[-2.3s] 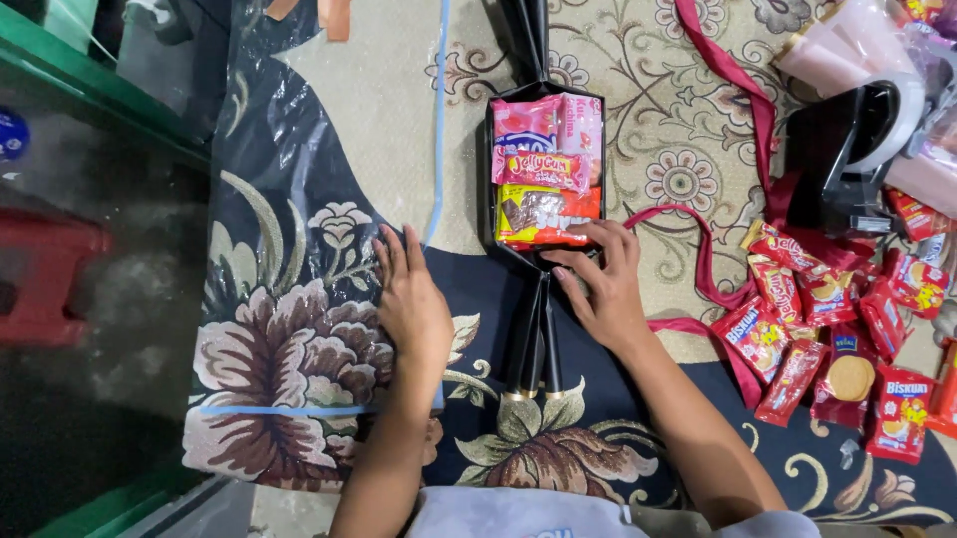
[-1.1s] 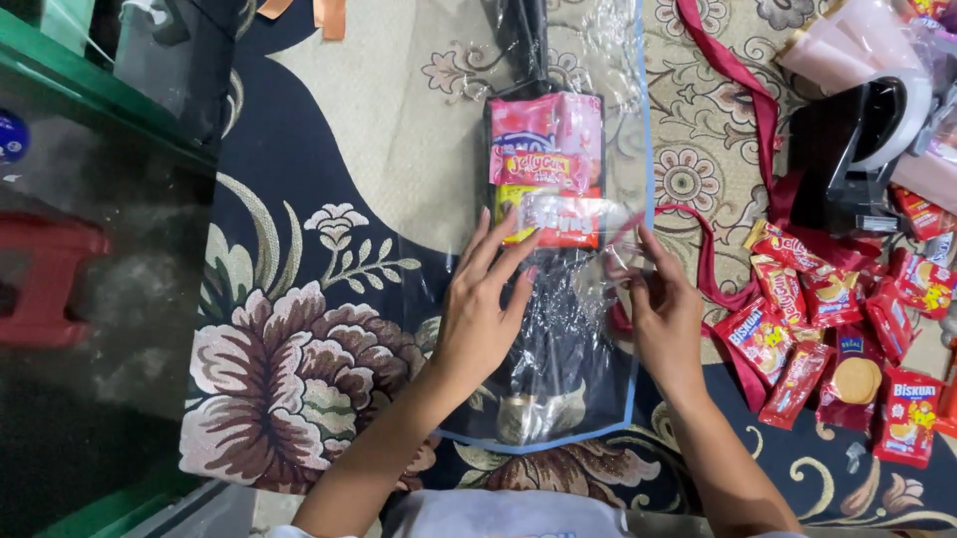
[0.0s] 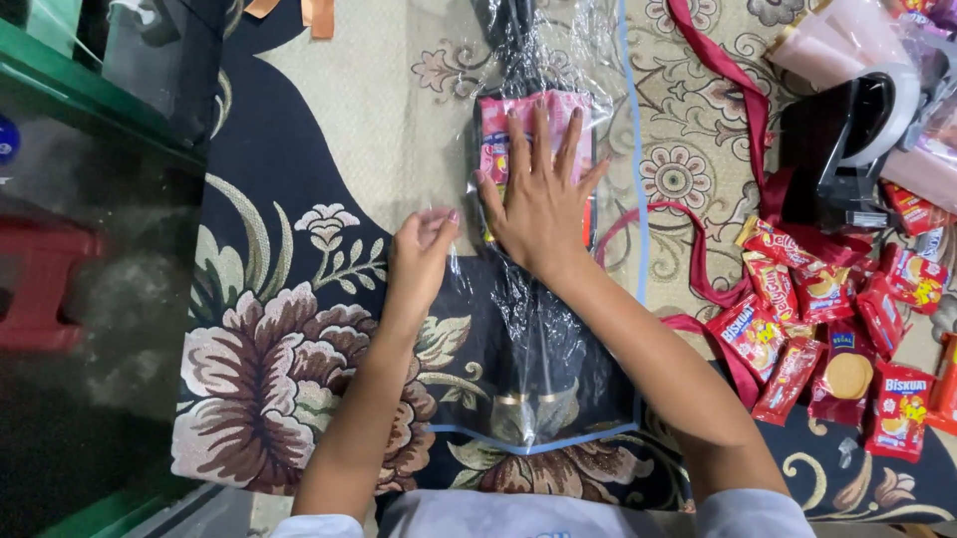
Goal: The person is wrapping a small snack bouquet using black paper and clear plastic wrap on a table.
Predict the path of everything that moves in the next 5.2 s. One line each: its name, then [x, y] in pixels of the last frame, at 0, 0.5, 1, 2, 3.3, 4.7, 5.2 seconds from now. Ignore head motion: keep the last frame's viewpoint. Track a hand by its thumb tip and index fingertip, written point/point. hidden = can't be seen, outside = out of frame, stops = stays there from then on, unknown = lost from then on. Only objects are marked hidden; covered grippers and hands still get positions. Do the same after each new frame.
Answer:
black paper snack bouquet: [534, 164] [533, 175] [546, 170] [520, 152] [529, 182] [535, 210] [544, 206]
clear plastic sheet with blue border: [526, 224] [529, 228] [556, 237] [539, 245] [543, 220] stops
left hand: [456, 218]/[455, 214] [478, 207]/[473, 211] [467, 191]/[513, 181] [466, 184]/[452, 160] [441, 222]/[461, 185] [469, 241]/[464, 199] [467, 229]/[468, 186]
right hand: [478, 170]/[514, 109] [483, 180]/[510, 122] [559, 143]/[575, 91] [639, 142]/[615, 94] [616, 189]/[610, 170] [568, 237]/[578, 227] [580, 233]/[589, 226]

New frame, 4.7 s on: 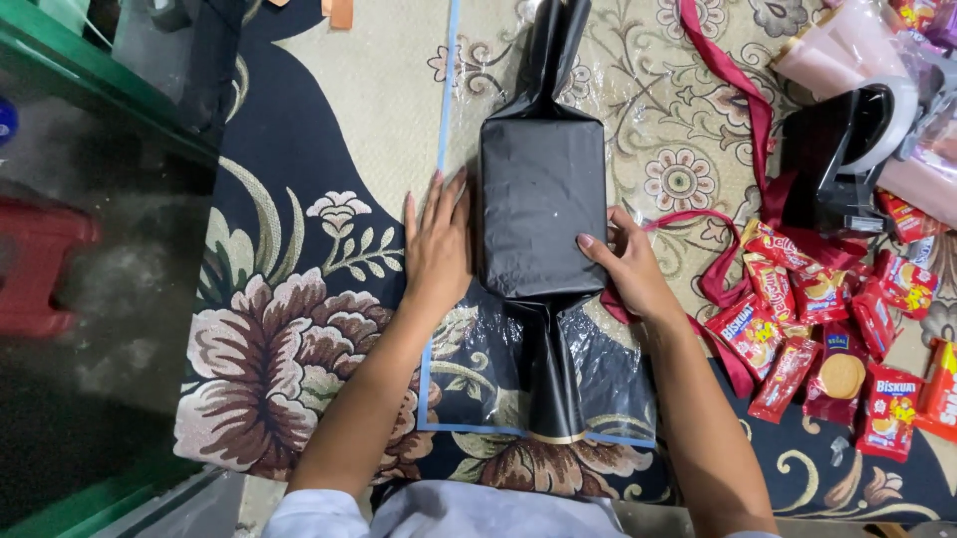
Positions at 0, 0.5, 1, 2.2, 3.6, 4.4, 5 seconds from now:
left hand: [475, 236]/[471, 194] [474, 223]/[476, 181] [471, 224]/[473, 186] [469, 226]/[470, 189] [554, 309]/[558, 244] [538, 292]/[547, 279] [535, 289]/[556, 291]
right hand: [574, 233]/[584, 224] [586, 230]/[594, 224] [583, 229]/[591, 222] [601, 224]/[593, 220] [584, 236]/[573, 233] [554, 294]/[557, 277] [560, 304]/[557, 286]

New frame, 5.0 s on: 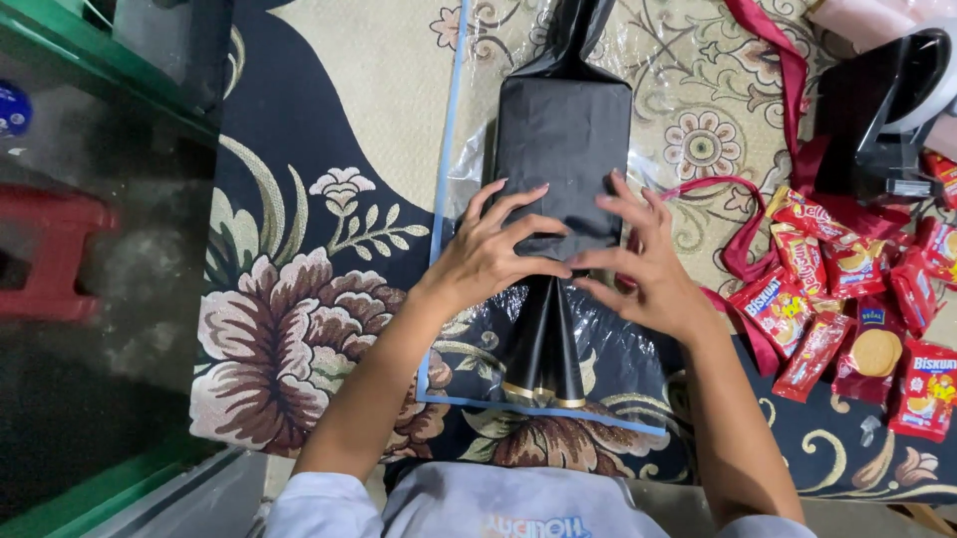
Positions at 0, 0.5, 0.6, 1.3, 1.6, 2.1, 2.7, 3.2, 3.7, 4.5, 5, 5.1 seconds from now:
piece of clear tape: hidden hidden hidden hidden hidden hidden hidden hidden [934, 159] [912, 208] [942, 211] [859, 186]
left hand: [548, 266]/[570, 267] [548, 264]/[560, 260] [550, 278]/[569, 247] [520, 267]/[529, 252] [549, 268]/[567, 268] [554, 266]/[571, 272] [554, 264]/[568, 272] [542, 258]/[566, 275] stops
right hand: [573, 281]/[571, 262] [548, 326]/[541, 316] [570, 319]/[566, 284] [572, 267]/[580, 265] [569, 267]/[581, 261] [567, 268]/[590, 255] [667, 215]/[673, 221] [936, 156]/[908, 170] [946, 155]/[936, 179] [912, 217]/[899, 231] outside/[940, 215] [869, 206]/[839, 209]

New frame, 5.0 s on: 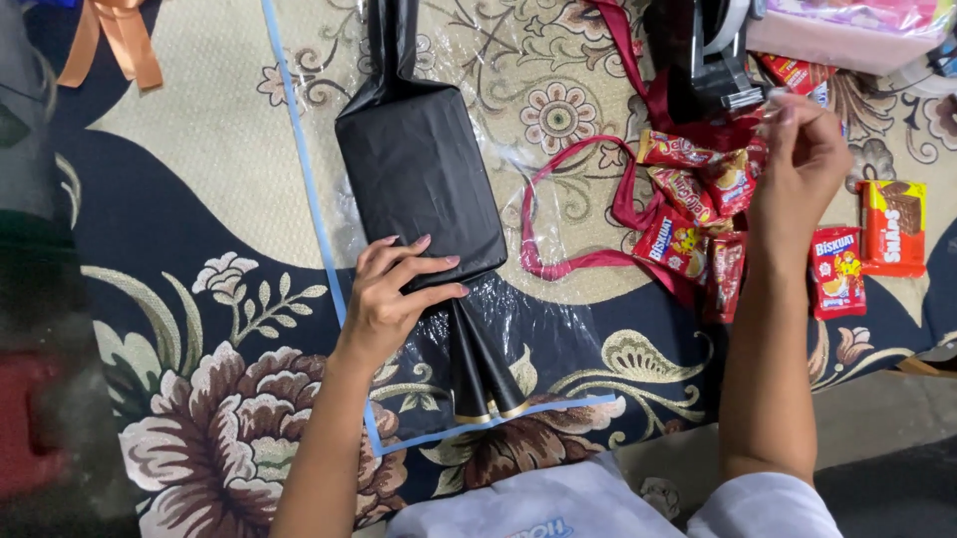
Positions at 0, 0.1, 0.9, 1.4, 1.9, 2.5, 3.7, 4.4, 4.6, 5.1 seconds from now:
piece of clear tape: [769, 111] [685, 114] [459, 280] [459, 279] [463, 276] [463, 266] stops
left hand: [430, 274]/[463, 287] [434, 274]/[463, 284] [447, 282]/[464, 285] [447, 281]/[463, 287] [448, 281]/[462, 289] [450, 281]/[462, 289] [450, 284]/[461, 285] [433, 287]/[434, 280] [434, 286]/[434, 280] [420, 292]/[425, 283]
right hand: [786, 107]/[768, 115] [699, 131]/[678, 140] [494, 280]/[468, 280] [495, 278]/[470, 280] [472, 276]/[471, 278] [473, 272]/[466, 262] [483, 274]/[457, 266] [482, 275]/[460, 267] [479, 276]/[460, 267] [480, 274]/[462, 256]

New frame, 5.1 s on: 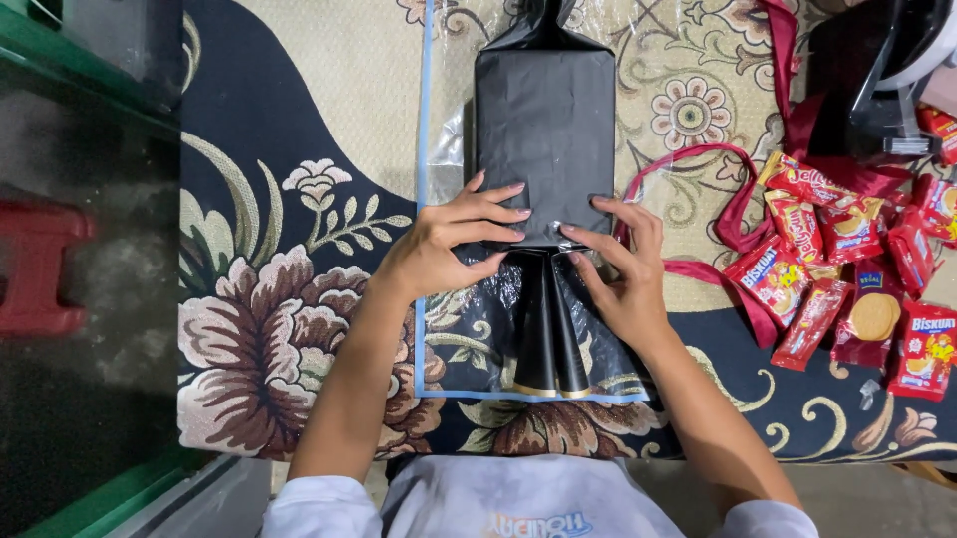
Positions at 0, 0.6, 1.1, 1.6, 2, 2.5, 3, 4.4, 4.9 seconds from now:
piece of clear tape: hidden hidden hidden hidden [913, 119] [923, 152] [930, 161] [898, 168] [922, 165]
right hand: [572, 251]/[563, 228] [574, 251]/[565, 228] [586, 250]/[577, 229] [870, 151]/[856, 137] [919, 118]/[916, 137] [926, 154]/[906, 173] [941, 164]/[932, 183] [899, 169]/[882, 183] [917, 166]/[899, 179]

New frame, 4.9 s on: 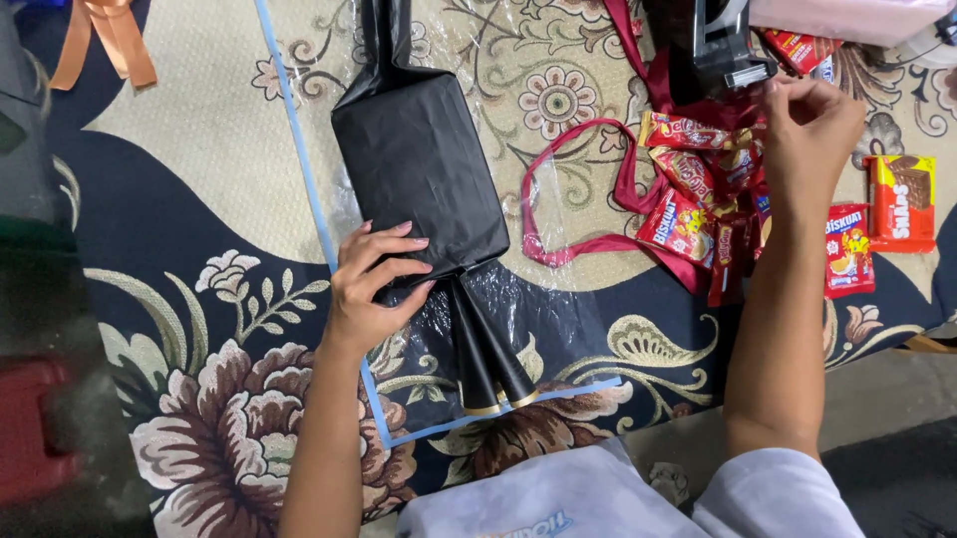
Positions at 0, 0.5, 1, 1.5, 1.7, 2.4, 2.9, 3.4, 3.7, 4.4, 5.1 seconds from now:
black paper snack bouquet: [420, 179] [419, 177] [417, 179] [417, 179] [417, 179] [417, 179] [417, 179] [419, 180] [418, 179] [449, 228] [444, 237]
clear plastic sheet with blue border: [437, 196] [437, 196] [437, 196] [437, 196] [437, 196] [437, 196] [437, 196] [437, 196] [437, 196] [456, 243] [447, 253]
piece of clear tape: [770, 82] [480, 237] [425, 287] [428, 279] [426, 278] [425, 277] [424, 276] [424, 268] [422, 265] [422, 265] hidden
left hand: [432, 275]/[425, 274] [434, 271]/[431, 271] [426, 275]/[432, 269] [427, 276]/[431, 269] [443, 283]/[432, 268] [441, 270]/[424, 246] [440, 272]/[421, 243] [445, 274]/[427, 246] [390, 255]/[376, 196] [385, 304]/[356, 261] [405, 159]/[387, 136]
right hand: [769, 84]/[756, 101] [510, 229]/[478, 224] [457, 306]/[431, 286] [462, 291]/[435, 276] [461, 288]/[435, 275] [465, 276]/[452, 219] [454, 306]/[430, 279] [451, 295]/[426, 267] [482, 255]/[465, 208] [543, 273]/[530, 234] [435, 129]/[418, 131]

